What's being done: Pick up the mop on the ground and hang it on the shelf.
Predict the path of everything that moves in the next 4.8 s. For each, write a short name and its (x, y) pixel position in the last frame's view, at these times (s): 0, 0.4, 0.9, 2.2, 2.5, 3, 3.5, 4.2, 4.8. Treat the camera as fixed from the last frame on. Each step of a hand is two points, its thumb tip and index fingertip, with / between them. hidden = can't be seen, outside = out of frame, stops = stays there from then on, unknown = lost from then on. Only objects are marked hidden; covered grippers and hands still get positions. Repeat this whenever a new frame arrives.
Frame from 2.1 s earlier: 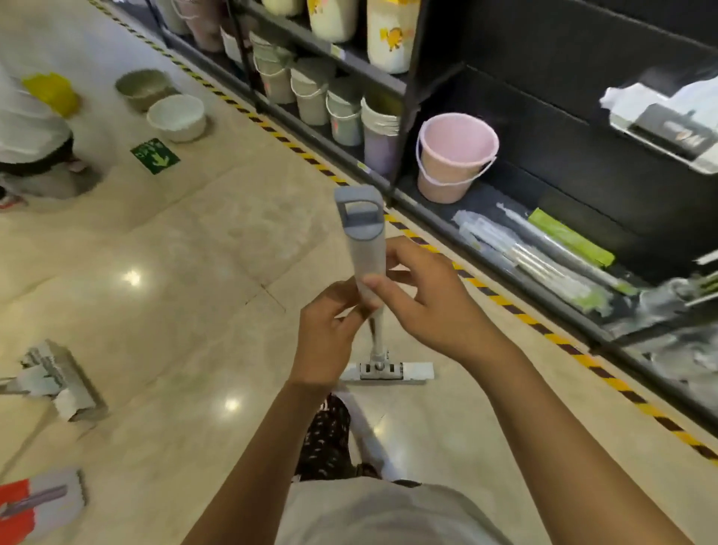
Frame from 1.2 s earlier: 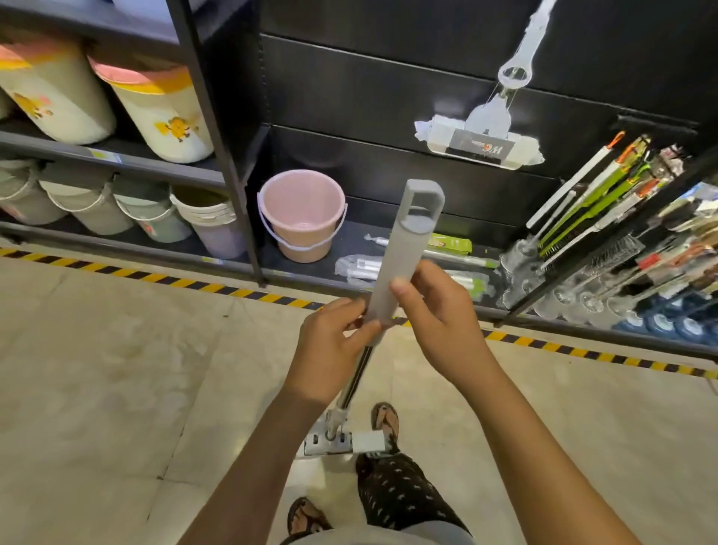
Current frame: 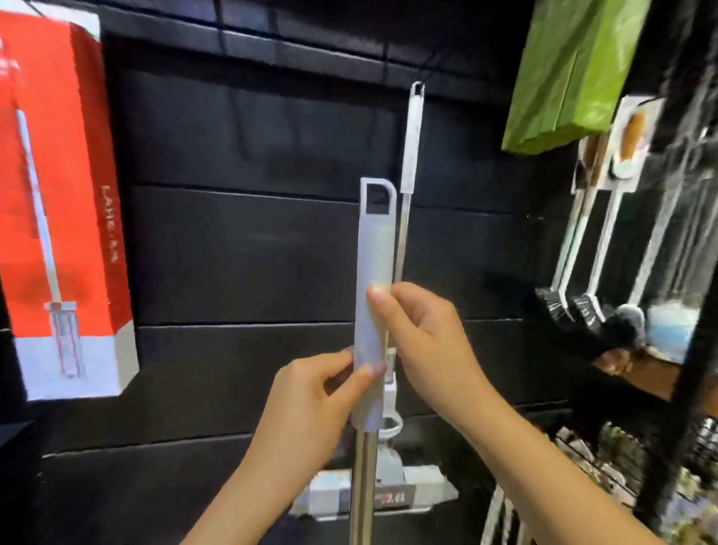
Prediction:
white mop with steel pole: (362, 511) (405, 296) (435, 275) (487, 318) (483, 278) (466, 254) (431, 255) (405, 262) (403, 267)
left hand: (381, 364)/(388, 375) (423, 215)/(419, 227) (456, 192)/(464, 194) (510, 175)/(503, 169) (515, 138)/(507, 134) (511, 111)/(505, 109) (459, 145)/(459, 148) (417, 164)/(416, 172) (418, 167)/(412, 168)
right hand: (368, 288)/(363, 312) (406, 152)/(410, 188) (459, 140)/(450, 150) (503, 114)/(505, 132) (515, 79)/(505, 104) (512, 50)/(497, 76) (454, 97)/(450, 112) (413, 131)/(414, 141) (408, 136)/(419, 140)

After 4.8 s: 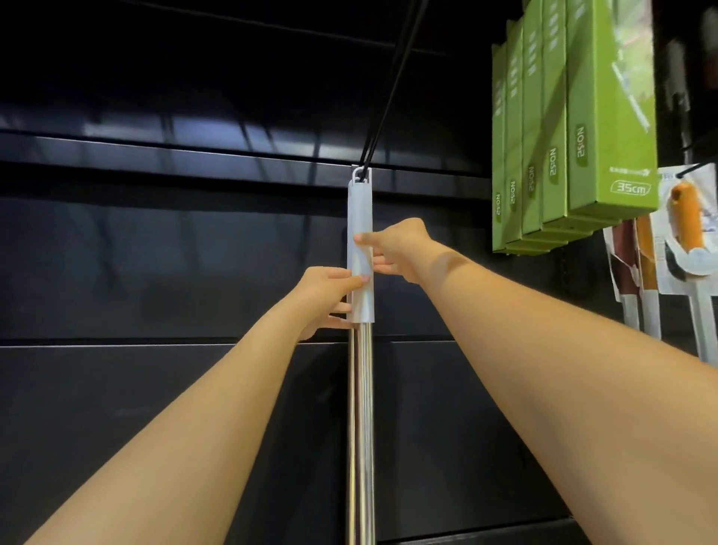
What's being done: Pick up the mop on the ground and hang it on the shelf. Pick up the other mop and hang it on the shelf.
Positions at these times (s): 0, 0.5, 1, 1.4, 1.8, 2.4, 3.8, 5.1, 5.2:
white mop with steel pole: (366, 449) (369, 481) outside stops
left hand: (369, 279)/(365, 281) (348, 306)/(330, 292) outside/(411, 490) unknown
right hand: (352, 236)/(372, 241) (414, 340)/(435, 312) outside unknown

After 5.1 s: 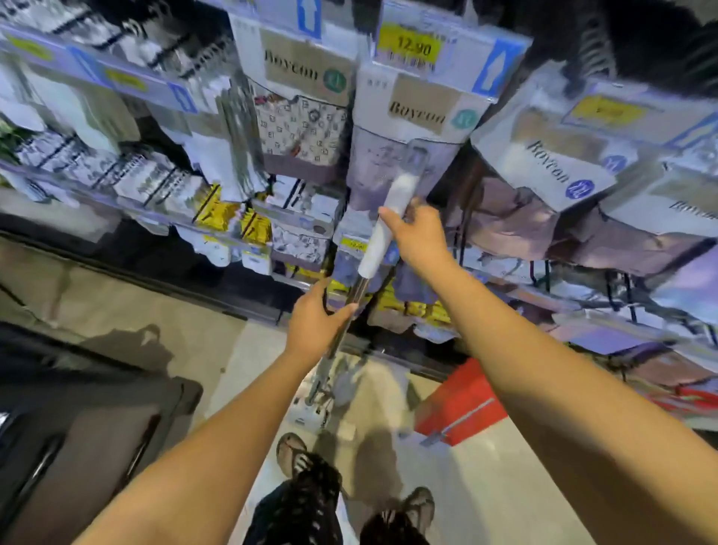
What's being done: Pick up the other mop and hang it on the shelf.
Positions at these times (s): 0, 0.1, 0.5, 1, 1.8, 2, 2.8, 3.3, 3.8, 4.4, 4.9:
white mop with steel pole: (347, 315) (345, 318) (326, 341) (304, 454) outside outside hidden hidden hidden hidden hidden
left hand: (356, 302)/(329, 276) (355, 307)/(330, 281) (377, 347)/(357, 338) (366, 537)/(372, 543) unknown
right hand: (382, 210)/(394, 228) (381, 211)/(405, 227) (359, 295)/(386, 298) outside unknown

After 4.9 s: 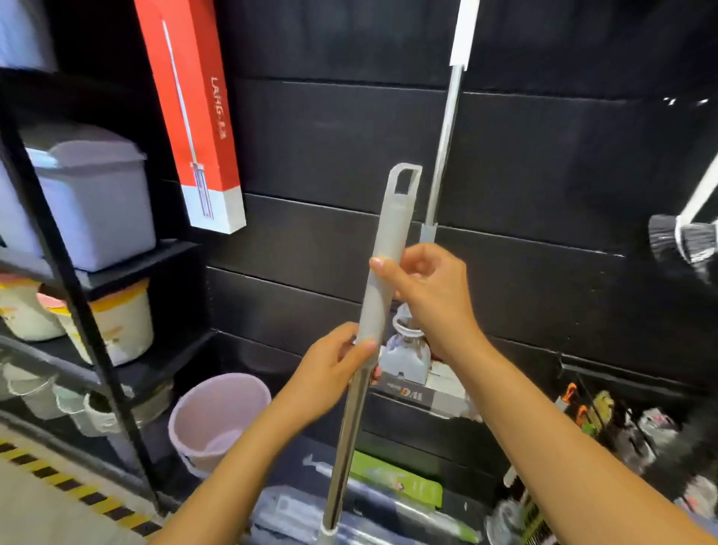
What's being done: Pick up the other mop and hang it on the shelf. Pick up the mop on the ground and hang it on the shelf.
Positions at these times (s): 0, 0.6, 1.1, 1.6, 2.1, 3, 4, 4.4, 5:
white mop with steel pole: (347, 449) (415, 196) (442, 108) (446, 118) (451, 136) (446, 160) (434, 197) (434, 197) hidden
left hand: (379, 338)/(377, 344) (443, 101)/(447, 123) outside outside/(468, 13) (460, 25)/(464, 54) (459, 63)/(430, 78) (448, 355)/(440, 329) outside outside
right hand: (371, 255)/(389, 262) (441, 2)/(448, 22) outside outside outside outside (461, 360)/(514, 371) outside unknown

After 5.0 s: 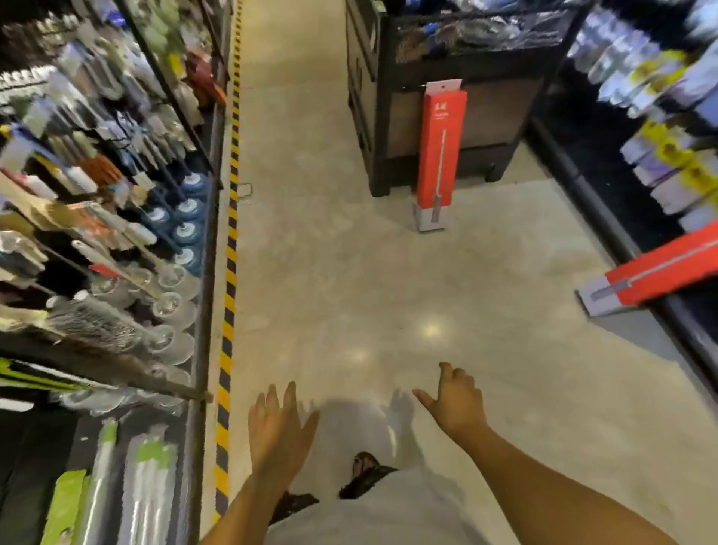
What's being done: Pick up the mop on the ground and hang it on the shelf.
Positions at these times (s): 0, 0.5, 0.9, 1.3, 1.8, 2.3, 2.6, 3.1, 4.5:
left hand: (317, 405)/(290, 378) (398, 374)/(386, 344) (462, 349)/(449, 324) (574, 469)/(564, 417) outside outside outside outside unknown
right hand: (415, 383)/(443, 364) (502, 422)/(537, 431) (519, 377)/(537, 405) outside outside outside outside unknown

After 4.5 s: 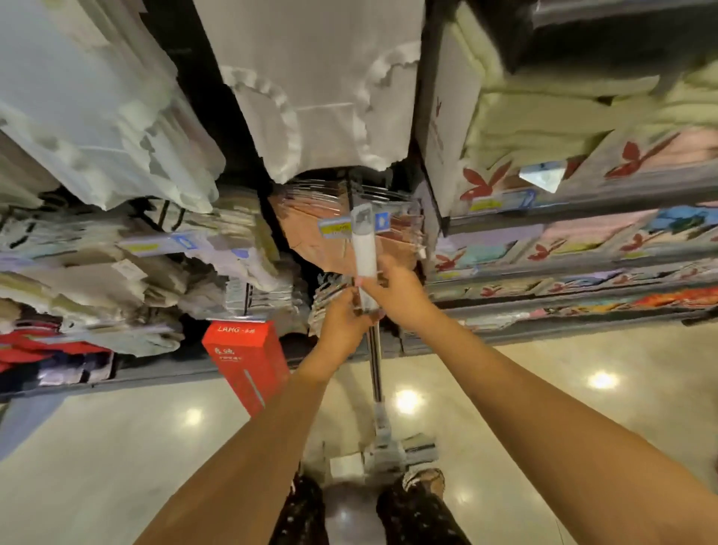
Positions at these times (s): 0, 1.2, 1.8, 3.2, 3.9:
white mop with steel pole: (375, 354) (366, 526) outside hidden hidden
left hand: (377, 314)/(373, 292) outside unknown
right hand: (361, 279)/(368, 263) outside unknown

